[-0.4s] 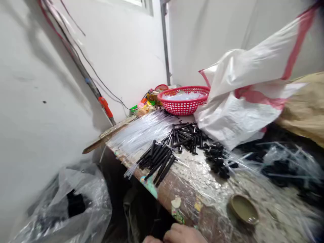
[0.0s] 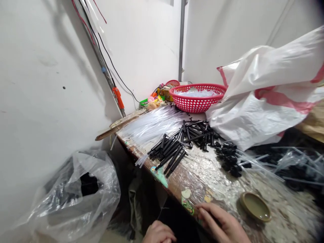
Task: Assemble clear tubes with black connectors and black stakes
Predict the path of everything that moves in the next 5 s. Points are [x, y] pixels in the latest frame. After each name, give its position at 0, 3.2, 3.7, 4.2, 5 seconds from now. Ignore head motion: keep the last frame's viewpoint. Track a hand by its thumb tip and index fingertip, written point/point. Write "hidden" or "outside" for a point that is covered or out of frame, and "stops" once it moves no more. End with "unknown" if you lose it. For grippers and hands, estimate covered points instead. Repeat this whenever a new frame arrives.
long clear tube: hidden hidden [153, 141] [140, 157] [201, 216]
left hand: [172, 241]/[176, 242] [161, 140]/[157, 136] [165, 144]/[160, 136] [160, 143]/[158, 144] [213, 200]/[216, 195]

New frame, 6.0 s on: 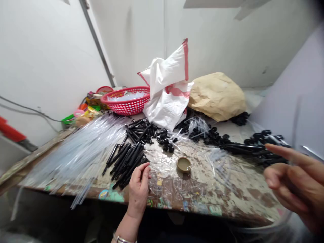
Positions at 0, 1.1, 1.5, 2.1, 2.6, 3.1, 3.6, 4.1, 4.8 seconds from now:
black connector with short clear tube: hidden [171, 135] [173, 139] [160, 171] [153, 167] [151, 168] [153, 169] [157, 172] [156, 175]
long clear tube: [295, 132] [231, 171] [218, 178] [223, 189] [229, 203] [212, 172] [212, 171] [187, 179] [183, 180]
left hand: [148, 170]/[148, 164] [157, 169]/[159, 167] [156, 170]/[159, 167] [162, 176]/[162, 167] [153, 171]/[153, 161] [154, 170]/[153, 162] [155, 171]/[153, 163] [158, 174]/[158, 166] [157, 176]/[159, 169]
right hand: [288, 166]/[267, 148] [176, 139]/[173, 137] [178, 132]/[178, 133] [172, 163]/[168, 163] [203, 162]/[197, 158] [194, 163]/[192, 163] [197, 161]/[194, 162] [175, 176]/[170, 175] [171, 177]/[166, 176]

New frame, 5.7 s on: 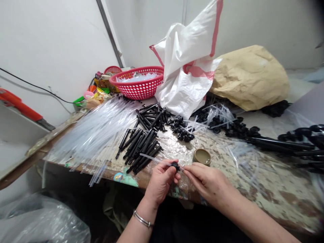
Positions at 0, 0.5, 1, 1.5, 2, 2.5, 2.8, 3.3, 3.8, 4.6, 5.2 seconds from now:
black connector with short clear tube: [175, 166] [177, 167] [176, 165] [178, 167] [178, 171] [174, 173] [173, 175] [174, 175] [177, 173] [183, 169] [182, 171]
long clear tube: [202, 177] [205, 181] [208, 185] [208, 193] [203, 191] [194, 188] [192, 188] [193, 188] [201, 191] [222, 202] [216, 200]
black plastic stake: hidden hidden hidden hidden hidden hidden [146, 154] [151, 125] [180, 141] [299, 205] [226, 161]
short clear tube: hidden hidden hidden hidden hidden hidden hidden hidden hidden [265, 164] [209, 157]
left hand: [176, 168]/[177, 161] [178, 168]/[179, 163] [177, 164]/[175, 159] [179, 165]/[180, 160] [180, 169]/[181, 164] [180, 175]/[182, 172] [183, 179]/[184, 175] [184, 179]/[186, 174] [182, 175]/[183, 171] [182, 168]/[181, 164] [182, 170]/[184, 166]
right hand: [187, 172]/[181, 175] [186, 171]/[183, 177] [202, 171]/[195, 171] [235, 149]/[226, 153] [189, 142]/[184, 143] [163, 136]/[161, 139] [154, 146]/[150, 146] [159, 128]/[159, 126] unknown

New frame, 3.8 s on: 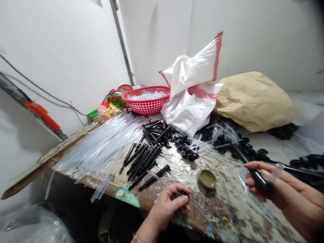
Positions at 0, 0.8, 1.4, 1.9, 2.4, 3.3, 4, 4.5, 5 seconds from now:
black connector with short clear tube: [182, 196] [188, 192] [187, 194] [186, 192] [192, 198] [202, 205] [215, 213] [219, 216] [209, 215]
long clear tube: [208, 220] [232, 237] [225, 233] [225, 236] hidden hidden hidden hidden hidden
black plastic stake: [185, 160] outside [234, 186] [254, 212] [256, 229] [264, 236] [270, 238] [266, 237] hidden
short clear tube: hidden [275, 194] [216, 179] [221, 180] [214, 205] [221, 213] [229, 217] [228, 220] hidden
left hand: [187, 198]/[189, 194] [187, 190]/[186, 185] [187, 192]/[189, 188] [188, 192]/[187, 184] [194, 198]/[190, 192] [204, 209]/[199, 195] [221, 221]/[212, 201] [225, 225]/[215, 203] [213, 221]/[208, 204]

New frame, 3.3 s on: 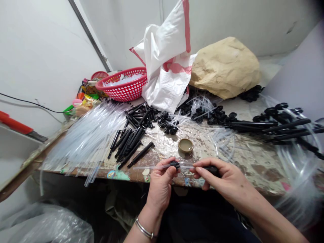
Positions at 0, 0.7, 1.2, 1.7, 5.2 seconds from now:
black connector with short clear tube: [174, 165] [182, 167] [185, 169] [179, 171] hidden
left hand: [175, 167]/[173, 159] [184, 171]/[181, 160] [187, 173]/[183, 161] [181, 173]/[179, 164] [178, 198]/[182, 191]
right hand: [195, 168]/[192, 168] [195, 169]/[193, 170] [196, 171]/[196, 174] unknown

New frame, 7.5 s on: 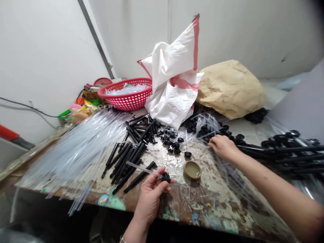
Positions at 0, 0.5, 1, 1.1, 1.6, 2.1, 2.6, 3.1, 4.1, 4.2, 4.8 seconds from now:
black connector with short clear tube: [165, 178] [164, 180] [170, 177] [173, 156] hidden hidden hidden hidden hidden hidden hidden
round black connector: hidden hidden hidden hidden [188, 130] [197, 124] [168, 186] [164, 182] stops
short clear tube: hidden hidden hidden hidden hidden hidden hidden [201, 142] [200, 172] [199, 174] [180, 184]
left hand: [167, 180]/[164, 169] [163, 179]/[166, 173] [170, 186]/[170, 171] [165, 181]/[164, 166] [171, 180]/[171, 173] [170, 180]/[171, 173] [165, 183]/[168, 174] [160, 177]/[166, 174] [171, 186]/[169, 173] [171, 187]/[170, 174] [169, 189]/[166, 174]
right hand: [210, 143]/[210, 145] [208, 142]/[206, 139] [166, 167]/[167, 173] [169, 149]/[170, 155] [189, 129]/[189, 129] [197, 125]/[194, 124] [179, 172]/[176, 170] [202, 141]/[201, 145] [205, 167]/[207, 172] [206, 167]/[208, 173] [187, 186]/[184, 185]

